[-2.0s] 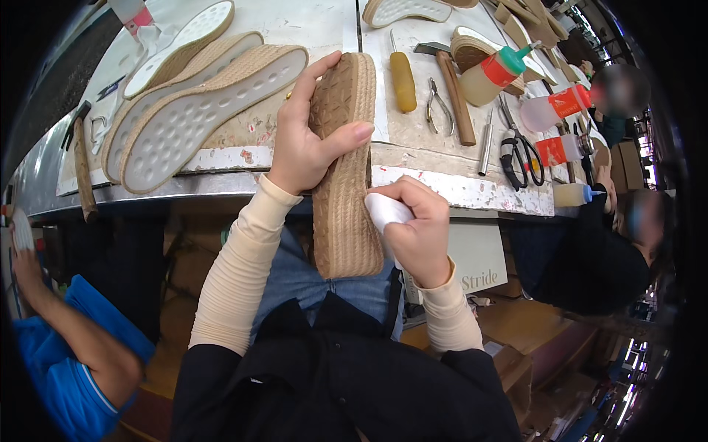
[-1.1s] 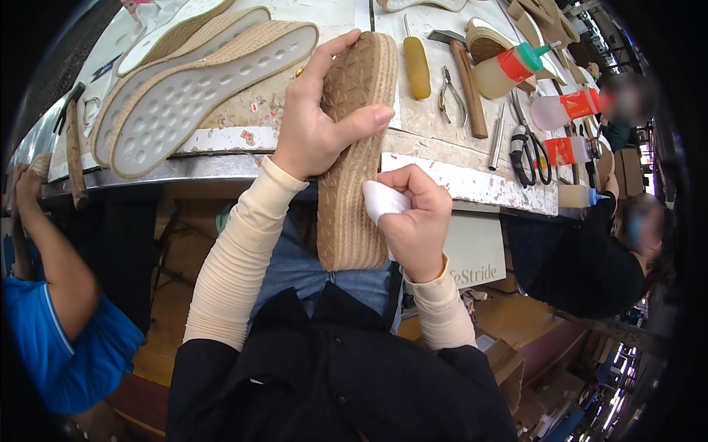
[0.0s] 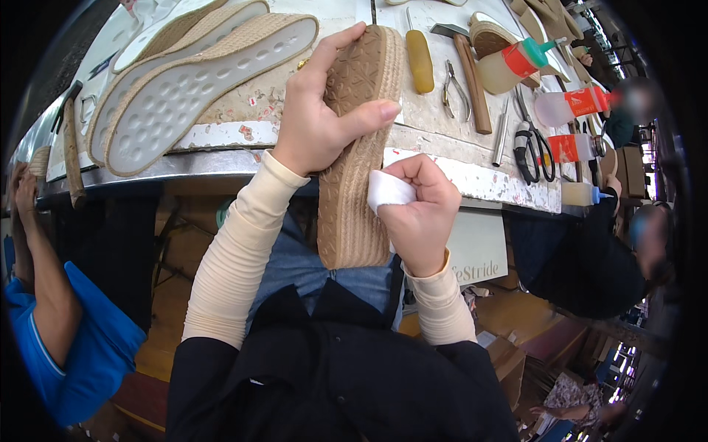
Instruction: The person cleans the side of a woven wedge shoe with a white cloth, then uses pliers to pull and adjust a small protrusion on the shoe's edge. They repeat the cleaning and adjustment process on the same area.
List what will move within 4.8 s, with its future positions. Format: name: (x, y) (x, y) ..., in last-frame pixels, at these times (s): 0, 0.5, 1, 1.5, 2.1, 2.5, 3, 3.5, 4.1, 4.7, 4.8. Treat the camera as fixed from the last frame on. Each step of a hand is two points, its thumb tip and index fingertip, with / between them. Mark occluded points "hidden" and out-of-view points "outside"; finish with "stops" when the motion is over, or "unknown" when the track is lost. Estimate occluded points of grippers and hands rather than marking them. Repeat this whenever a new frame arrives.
white cloth: (388, 190) (393, 206) (387, 182) (388, 190) (390, 197) (396, 200) (387, 190) (398, 198) (390, 191) (402, 195) (405, 192)
right hand: (377, 192)/(387, 187) (375, 196)/(383, 188) (376, 186)/(386, 181) (374, 189)/(387, 184) (374, 191)/(389, 189) (377, 198)/(397, 195) (371, 195)/(389, 189) (382, 195)/(397, 191) (376, 190)/(395, 191) (386, 193)/(398, 185) (389, 189)/(399, 179)

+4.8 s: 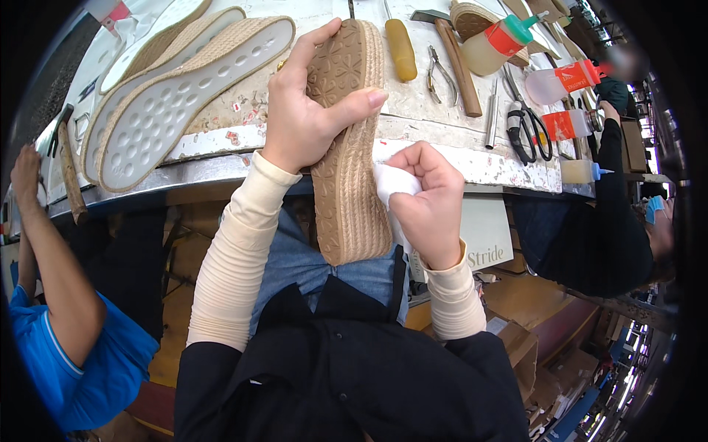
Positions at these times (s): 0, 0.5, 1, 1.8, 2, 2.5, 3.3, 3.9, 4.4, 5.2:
woven wedge shoe sole: (350, 144) (349, 144) (350, 145) (322, 145) (321, 143) (326, 141) (338, 139) stops
white cloth: (395, 182) (396, 189) (399, 180) (427, 215) (422, 204) (417, 219) (388, 194) (393, 192) (398, 199) (400, 202)
left hand: (381, 97)/(343, 31) (382, 100)/(344, 32) (384, 98)/(343, 31) (312, 73)/(301, 18) (313, 75)/(297, 19) (329, 81)/(302, 17) (345, 82)/(312, 14) (355, 80)/(311, 16) (362, 85)/(314, 23) (366, 88)/(317, 22)
right hand: (378, 181)/(388, 170) (380, 184)/(373, 170) (383, 178)/(380, 161) (442, 177)/(436, 167) (424, 190)/(425, 167) (410, 200)/(415, 171) (374, 189)/(375, 181) (380, 197)/(384, 188) (378, 197)/(385, 188) (378, 195)/(392, 190)

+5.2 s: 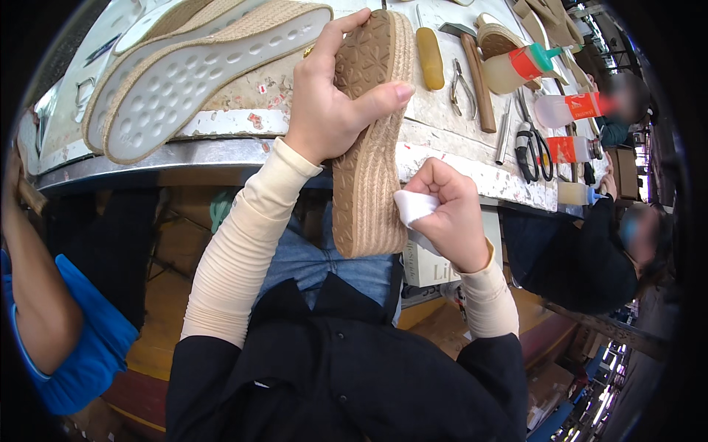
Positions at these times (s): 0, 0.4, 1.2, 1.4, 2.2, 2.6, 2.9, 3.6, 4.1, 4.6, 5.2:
white cloth: (415, 207) (415, 207) (416, 195) (414, 199) (416, 207) (465, 190) (493, 158) (447, 162) (490, 130) stops
small metal pliers: (461, 90) (461, 90) (461, 90) (461, 90) (461, 90) (461, 90) (461, 90) (461, 90) (508, 72) (431, 199) (407, 222)
left hand: (405, 92)/(361, 17) (409, 92)/(371, 20) (408, 93)/(372, 25) (407, 93)/(374, 27) (412, 95)/(372, 24) (400, 92)/(364, 22) (392, 89)/(357, 20) (379, 88)/(350, 24) (385, 88)/(352, 22) (386, 88)/(351, 20) (388, 92)/(348, 15)
right hand: (394, 197)/(409, 193) (393, 193)/(410, 192) (401, 200)/(403, 191) (402, 200)/(402, 191) (395, 199)/(403, 195) (489, 138)/(471, 118) (552, 95)/(556, 77) (445, 86)/(451, 90) (514, 101)/(498, 76) (448, 193)/(442, 227) (421, 205)/(418, 246)

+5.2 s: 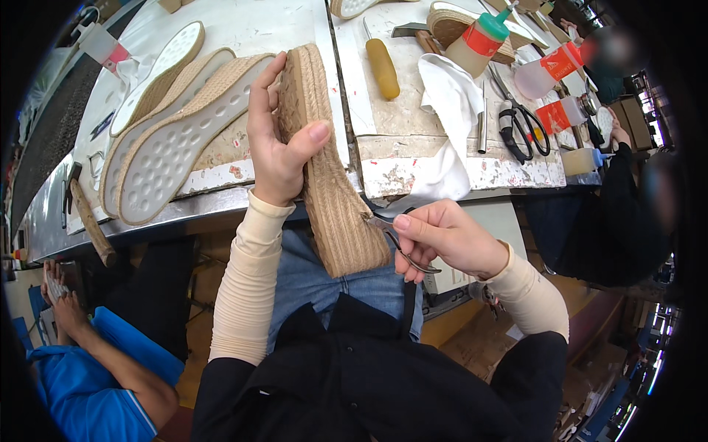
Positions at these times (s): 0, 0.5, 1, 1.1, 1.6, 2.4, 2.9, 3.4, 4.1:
small metal pliers: (392, 234) (391, 234) (383, 228) (384, 222) (388, 238) (381, 231) (389, 243) (387, 240) (407, 231)
right hand: (397, 216)/(407, 256) (396, 216)/(408, 256) (389, 226)/(401, 255) (398, 219)/(401, 243) (395, 222)/(403, 262) (389, 232)/(404, 262) (401, 230)/(405, 264) (393, 221)/(401, 261) (420, 215)/(414, 248)

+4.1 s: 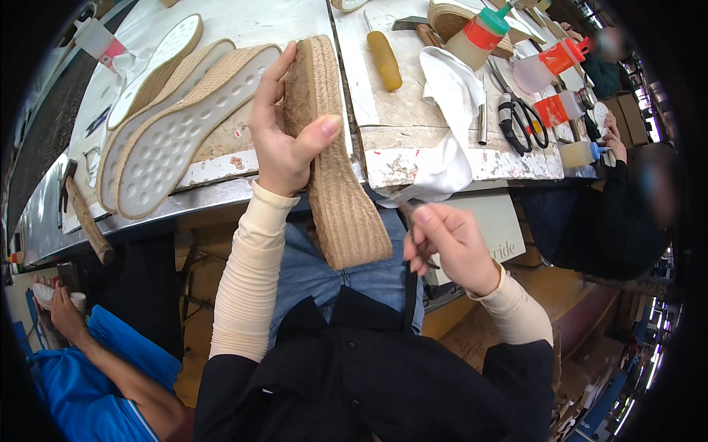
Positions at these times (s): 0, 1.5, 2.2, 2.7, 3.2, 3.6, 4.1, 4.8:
woven wedge shoe sole: (331, 160) (318, 140) (302, 104) stops
small metal pliers: (410, 221) (376, 241) (334, 236) (322, 249) (337, 259) (409, 183) (401, 118) (400, 120)
left hand: (335, 117)/(297, 48) (289, 79)/(267, 58) (329, 191)/(330, 179) (310, 226)/(311, 230) (293, 232)/(285, 234) (260, 228)/(259, 226) (241, 213)/(239, 216) (266, 182)/(256, 135)
right hand: (424, 205)/(418, 238) (392, 227)/(380, 252) (354, 225)/(347, 248) (338, 245)/(331, 259) (354, 253)/(348, 270) (433, 167)/(410, 194) (423, 112)/(396, 132) (421, 115)/(401, 136)

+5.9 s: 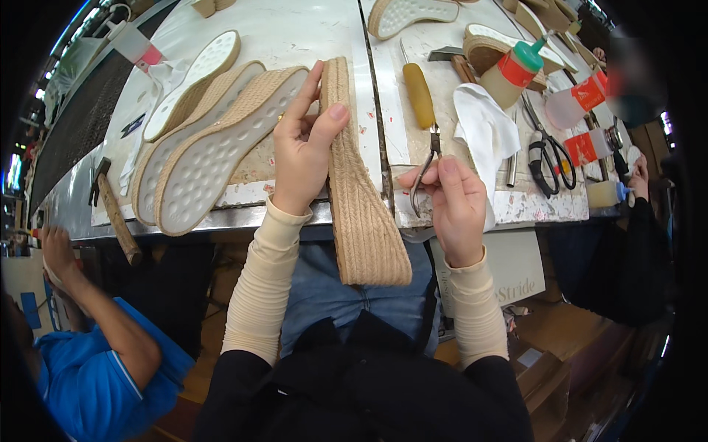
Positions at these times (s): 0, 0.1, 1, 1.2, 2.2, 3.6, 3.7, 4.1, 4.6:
white cloth: (487, 131) (487, 131) (487, 131) (487, 131) (474, 157) (592, 207) (593, 190) (571, 195) (582, 191)
small metal pliers: (427, 164) (436, 162) (406, 130) (408, 127) (417, 134) stops
left hand: (343, 106)/(319, 64) (343, 105)/(319, 66) (341, 109)/(317, 69) (337, 111)/(312, 69) (318, 104)/(306, 80) (308, 109)/(305, 85) (308, 109)/(304, 85) (306, 110)/(304, 87) (323, 107)/(309, 70)
right hand: (449, 160)/(428, 180) (459, 162)/(434, 181) (403, 146)/(415, 136) (408, 149)/(420, 138) (473, 82)/(469, 78) (616, 128)/(622, 134) (610, 120)/(616, 129) (605, 121)/(606, 133) (610, 124)/(608, 131)

